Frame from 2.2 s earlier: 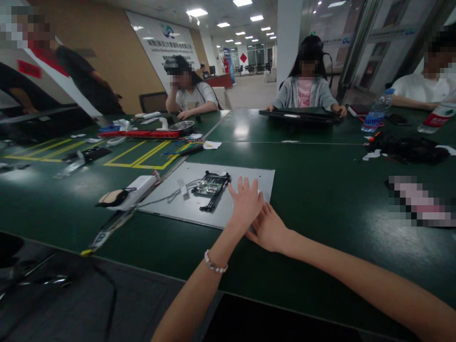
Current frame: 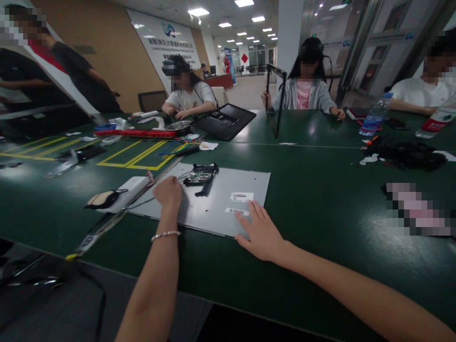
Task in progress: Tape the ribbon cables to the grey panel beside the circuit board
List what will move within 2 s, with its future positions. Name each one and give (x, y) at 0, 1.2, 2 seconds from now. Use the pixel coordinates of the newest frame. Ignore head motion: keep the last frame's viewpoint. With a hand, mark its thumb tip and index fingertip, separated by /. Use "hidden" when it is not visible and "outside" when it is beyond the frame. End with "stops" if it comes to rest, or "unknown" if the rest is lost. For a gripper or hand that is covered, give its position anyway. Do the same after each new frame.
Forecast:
left hand: (176, 180)/(176, 179) (210, 167)/(214, 165) (206, 170)/(211, 156)

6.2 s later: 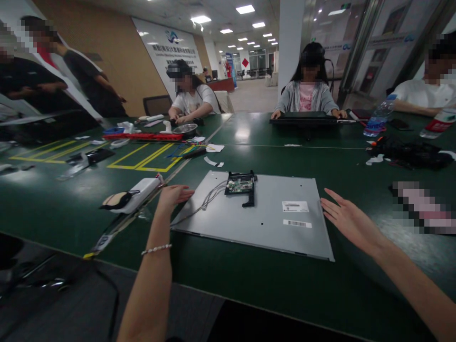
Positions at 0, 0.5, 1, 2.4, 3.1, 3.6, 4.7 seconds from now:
grey metal panel: (256, 212) (266, 212) (283, 212) (320, 213) (326, 215) stops
circuit board in black bracket with cables: (241, 185) (241, 185) (241, 185) (241, 185) (241, 185) (241, 185) (303, 185)
left hand: (188, 187)/(190, 188) (197, 185)/(201, 185) (212, 185)/(216, 185) (216, 169)/(236, 179) (221, 171)/(240, 179) (237, 174)/(246, 177) (292, 195)/(288, 170)
right hand: (336, 197)/(327, 189) (352, 189)/(340, 184) (370, 185)/(361, 182) (385, 185)/(384, 178) (370, 194)/(378, 183) (364, 201)/(370, 188) (364, 202)/(368, 189)

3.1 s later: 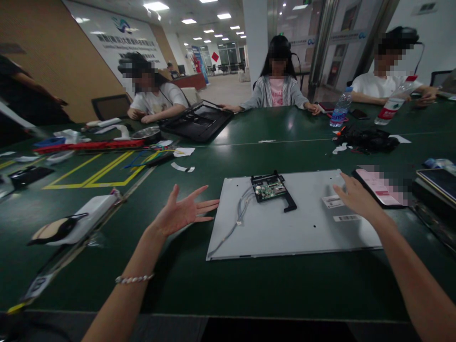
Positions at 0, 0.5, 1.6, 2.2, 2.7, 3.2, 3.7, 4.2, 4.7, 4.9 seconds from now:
circuit board in black bracket with cables: (269, 188) (269, 188) (272, 187) (284, 196) (290, 201) (290, 200) (291, 201) (289, 204) stops
left hand: (181, 183)/(208, 188) (199, 184)/(214, 185) (263, 198)/(259, 171) (269, 208)/(267, 178) (275, 213)/(271, 182) (277, 213)/(272, 182) (277, 215)/(273, 183) (273, 219)/(271, 185) (216, 170)/(209, 162) (201, 173)/(193, 165)
right hand: (335, 186)/(341, 174) (331, 193)/(335, 179) (331, 194)/(334, 180) (329, 193)/(334, 180) (314, 196)/(312, 180) (305, 200)/(300, 181) (302, 205)/(298, 184) (300, 211)/(296, 186) stops

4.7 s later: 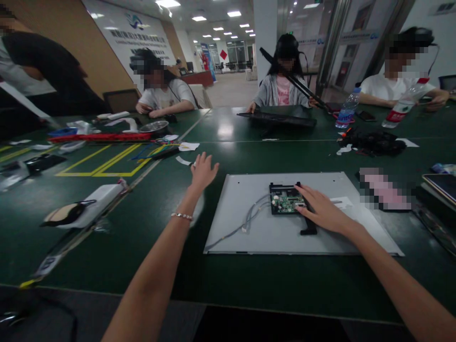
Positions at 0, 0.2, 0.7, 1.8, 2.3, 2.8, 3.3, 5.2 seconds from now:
long grey tape strip: (183, 161) (183, 161) (183, 161) (180, 166) (181, 186) (189, 185) stops
short grey tape strip: (196, 163) (195, 163) (195, 163) (194, 166) (200, 184) (203, 189) hidden (289, 184)
left hand: (218, 164)/(212, 157) (204, 167)/(197, 159) (201, 171)/(197, 167) (202, 171)/(196, 168) (209, 195)/(203, 188) (203, 194)/(206, 194) (223, 182)/(226, 184) (265, 173)/(271, 169)
right hand: (299, 209)/(295, 188) (299, 210)/(295, 187) (299, 209)/(296, 185) (298, 210)/(295, 189) (299, 210)/(295, 189) (299, 210)/(296, 190) (301, 210)/(300, 185) (304, 209)/(303, 182)

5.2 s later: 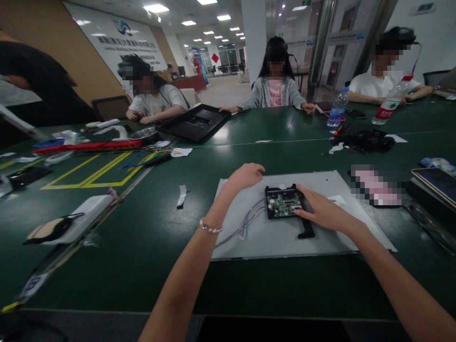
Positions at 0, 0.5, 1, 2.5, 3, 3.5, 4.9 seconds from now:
long grey tape strip: (182, 196) (187, 191) (193, 186) (244, 220) (247, 224) (246, 225) (237, 225)
right hand: (297, 212)/(295, 184) (297, 211)/(293, 187) (298, 210)/(294, 186) (260, 259)/(247, 237) (258, 258)/(247, 237) (258, 258)/(247, 236) (338, 194)/(342, 186)

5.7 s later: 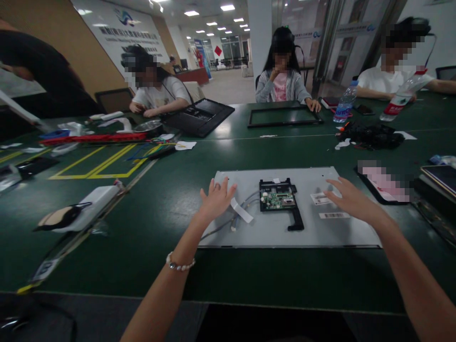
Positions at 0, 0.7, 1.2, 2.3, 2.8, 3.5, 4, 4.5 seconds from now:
grey metal panel: (281, 207) (265, 207) (242, 207) (204, 203) (188, 200) (192, 202) stops
circuit board in black bracket with cables: (277, 198) (277, 198) (277, 198) (277, 198) (277, 198) (185, 183) (184, 176) (178, 181)
left hand: (233, 186)/(227, 179) (258, 193)/(258, 181) (300, 235)/(298, 211) (271, 217)/(269, 195) (249, 206)/(249, 198) (201, 182)/(189, 183) (197, 175)/(184, 173) unknown
right hand: (326, 192)/(326, 182) (305, 211)/(302, 197) (296, 214)/(286, 199) (276, 228)/(272, 208) (269, 241)/(260, 218) (237, 247)/(231, 227) stops

